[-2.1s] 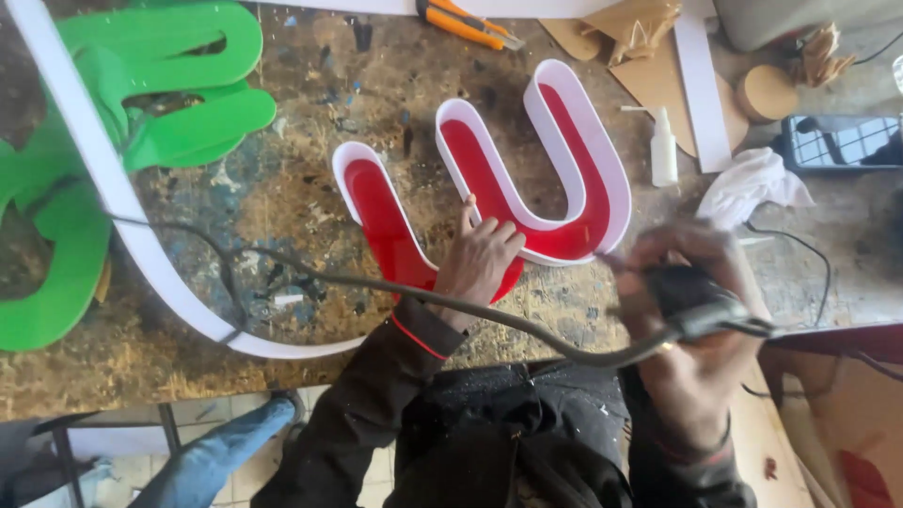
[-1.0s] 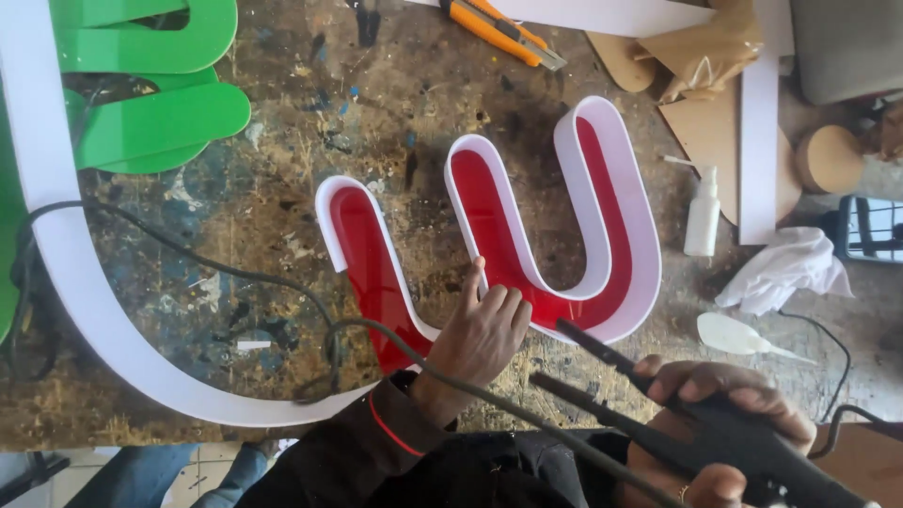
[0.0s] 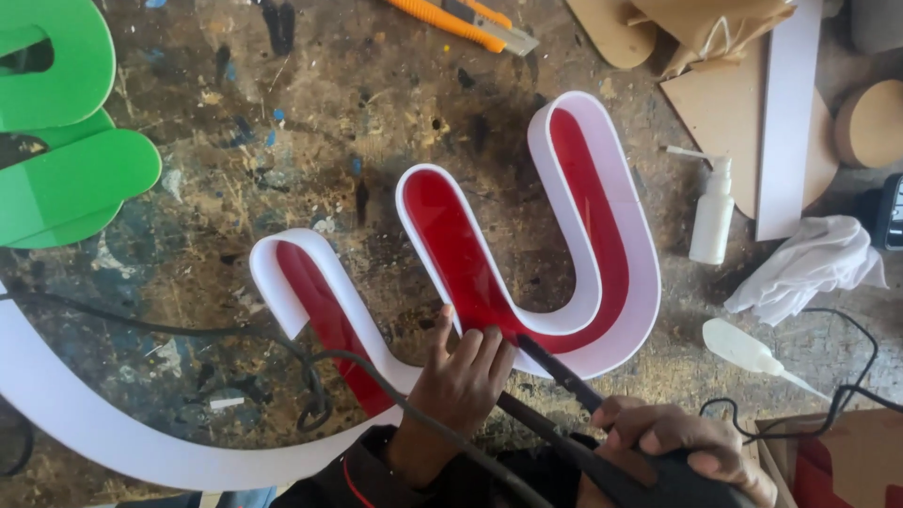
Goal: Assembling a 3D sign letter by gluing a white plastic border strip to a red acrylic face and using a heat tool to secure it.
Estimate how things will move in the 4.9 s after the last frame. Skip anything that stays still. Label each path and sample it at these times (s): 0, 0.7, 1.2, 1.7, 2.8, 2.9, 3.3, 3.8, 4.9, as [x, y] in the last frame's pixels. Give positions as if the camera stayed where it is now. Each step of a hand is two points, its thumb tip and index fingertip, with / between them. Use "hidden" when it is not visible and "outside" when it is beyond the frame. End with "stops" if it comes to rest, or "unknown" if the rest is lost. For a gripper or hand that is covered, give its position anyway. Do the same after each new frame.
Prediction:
black corded heat bending tongs: [642, 473] [648, 493] [646, 489] [635, 491] [638, 489] [631, 488] [630, 496] [629, 487] [625, 488]
right hand: [635, 466]/[659, 450] outside/[677, 470] outside/[701, 469] outside/[685, 460] [641, 504]/[626, 467] outside/[632, 485] [713, 497]/[665, 483] outside/[674, 471] outside/[680, 453]

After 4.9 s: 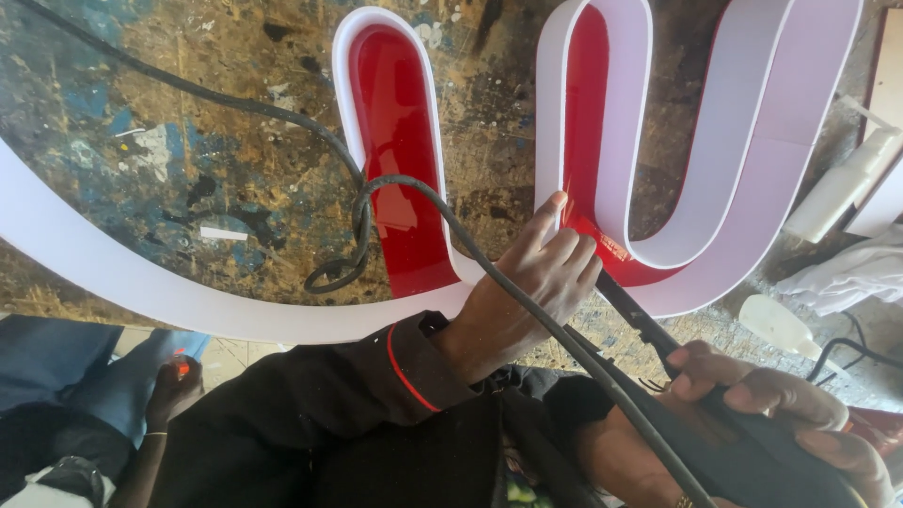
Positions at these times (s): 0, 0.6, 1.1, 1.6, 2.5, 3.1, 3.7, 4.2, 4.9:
black corded heat bending tongs: [720, 437] [730, 433] [745, 431] [764, 452] outside outside stops
red acrylic letter face: [581, 183] [581, 183] [581, 183] [581, 183] [581, 183] [593, 186] [591, 197] [585, 192] [593, 224]
white plastic border strip: [670, 296] [669, 294] [672, 293] [681, 300] [629, 297] [629, 295] [633, 294] [619, 287] [635, 318]
left hand: [577, 259]/[560, 269] [577, 253]/[559, 272] [579, 252]/[559, 270] [577, 239]/[565, 272] [579, 266]/[581, 261] [599, 274]/[584, 250] [597, 285]/[576, 280] [585, 280]/[575, 291] [588, 299]/[593, 293]
right hand: outside/[841, 424] [760, 507]/[819, 417] [811, 477]/[858, 398] outside/[846, 434] outside [621, 320]/[650, 308] [627, 295]/[657, 306] [612, 290]/[636, 299] [674, 342]/[680, 321]

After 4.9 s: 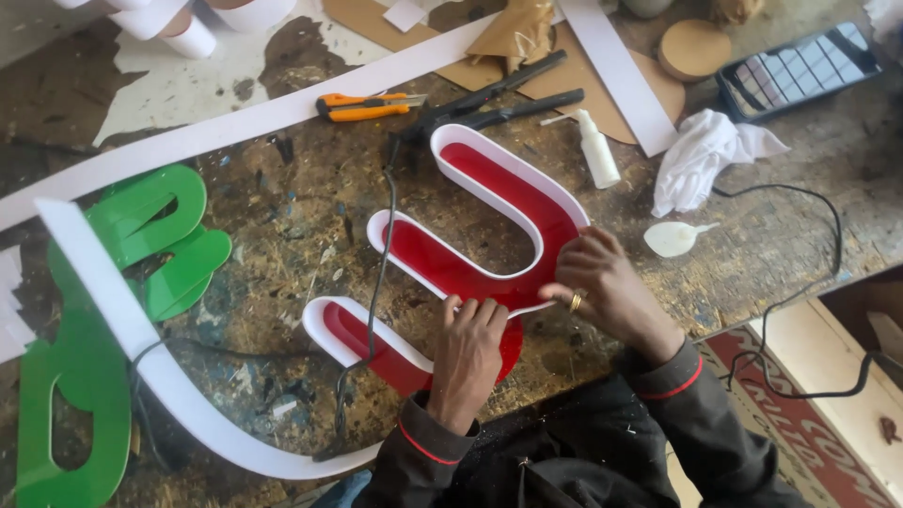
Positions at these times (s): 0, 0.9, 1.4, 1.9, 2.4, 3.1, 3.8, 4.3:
black corded heat bending tongs: [459, 116] [578, 187] [590, 353] [528, 305] [535, 314] [529, 319] [525, 327] [519, 317]
white plastic border strip: [529, 309] [546, 304] [538, 303] [548, 295] [545, 289] [544, 287] stops
right hand: [540, 302]/[556, 290] [525, 141]/[546, 136] [568, 368]/[596, 325] [546, 279]/[548, 290] [548, 292]/[553, 299] [553, 294]/[546, 309] [542, 305]/[557, 312] [544, 287]/[544, 299]

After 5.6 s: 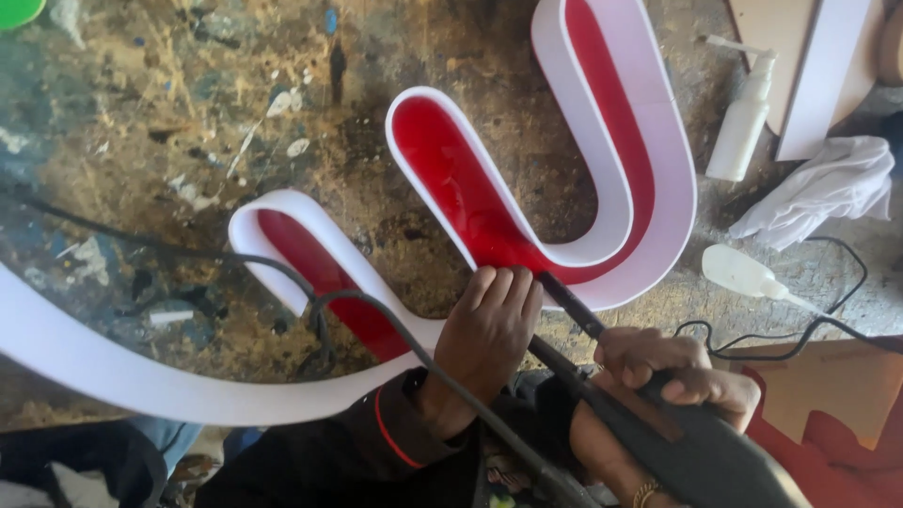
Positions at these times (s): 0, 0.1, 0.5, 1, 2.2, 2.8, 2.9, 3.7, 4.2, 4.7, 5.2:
black corded heat bending tongs: [670, 430] [667, 434] [663, 443] [667, 439] [659, 428] [662, 426] [662, 430] outside outside stops
red acrylic letter face: [491, 233] [491, 233] [491, 233] [491, 233] [491, 233] [491, 233] [491, 233] [491, 233] [491, 233] [503, 243] [502, 260]
white plastic border strip: [607, 292] [607, 294] [608, 297] [606, 296] [605, 297] [607, 296] [606, 296] [593, 304] [584, 298] [578, 315] [560, 326]
left hand: [532, 289]/[519, 306] [536, 290]/[519, 309] [537, 288]/[522, 303] [533, 287]/[521, 307] [541, 289]/[525, 301] [538, 285]/[523, 303] [538, 285]/[522, 301] [523, 289]/[523, 305] [521, 294]/[526, 289] [525, 307]/[518, 302] [511, 322]/[502, 318]
right hand: [662, 507]/[681, 384] outside/[671, 383] outside/[663, 390] outside/[663, 393] outside/[654, 394] outside/[654, 398] outside/[653, 401] [856, 224]/outside [609, 271]/[629, 218] [592, 318]/[606, 313] [565, 328]/[586, 326]

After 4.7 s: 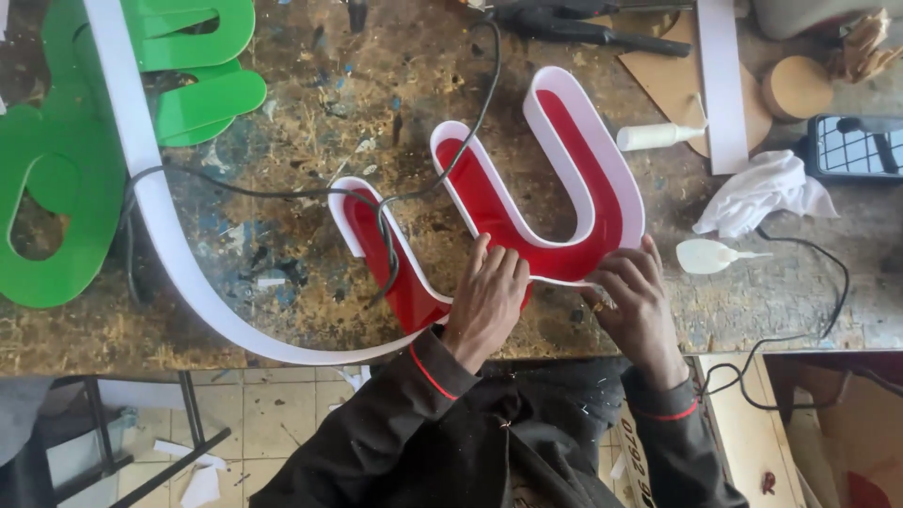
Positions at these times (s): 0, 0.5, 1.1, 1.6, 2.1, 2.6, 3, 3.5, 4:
red acrylic letter face: [501, 229] [503, 246] [502, 251] [500, 256] [502, 253] [501, 257] stops
white plastic border strip: [564, 284] [553, 298] [544, 305] [541, 307] [542, 310] [542, 312] [541, 311] [530, 303] [514, 298]
left hand: [522, 280]/[516, 275] [512, 298]/[504, 291] [512, 304]/[500, 294] [510, 301]/[501, 303] [507, 300]/[503, 303] [508, 305]/[505, 304] [507, 301]/[504, 304] [503, 300]/[499, 308] [494, 326]/[501, 307]
right hand: [577, 287]/[586, 279] [557, 301]/[575, 299] [550, 309]/[570, 309] [547, 313]/[565, 315] [543, 318]/[563, 320] [543, 318]/[563, 319] [544, 319]/[561, 317] [536, 312]/[544, 308] [535, 301]/[523, 287]

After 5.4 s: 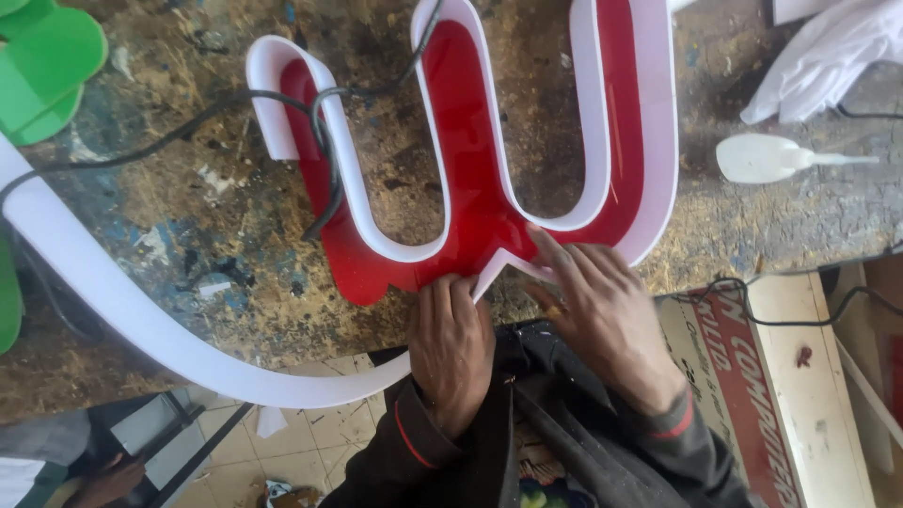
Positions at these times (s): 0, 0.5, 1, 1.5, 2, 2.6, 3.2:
red acrylic letter face: [480, 209] [472, 186] stops
white plastic border strip: [515, 262] [496, 245] [496, 242] [499, 243] [498, 240] [538, 260] [540, 262]
glue squeeze bottle with long nozzle: [763, 158] [763, 158] [763, 158] [763, 158] [763, 158] [763, 158] [688, 181]
left hand: [472, 289]/[474, 288] [449, 257]/[446, 255] [455, 252]/[446, 250] [462, 249]/[452, 252] [464, 247]/[452, 248] [462, 253]/[450, 254] [461, 257]/[445, 257]
right hand: [524, 293]/[536, 227] [526, 275]/[514, 251] [535, 276]/[517, 251] [533, 265]/[517, 245] [518, 256]/[509, 232] [632, 253]/[635, 254] [653, 202]/[687, 153]

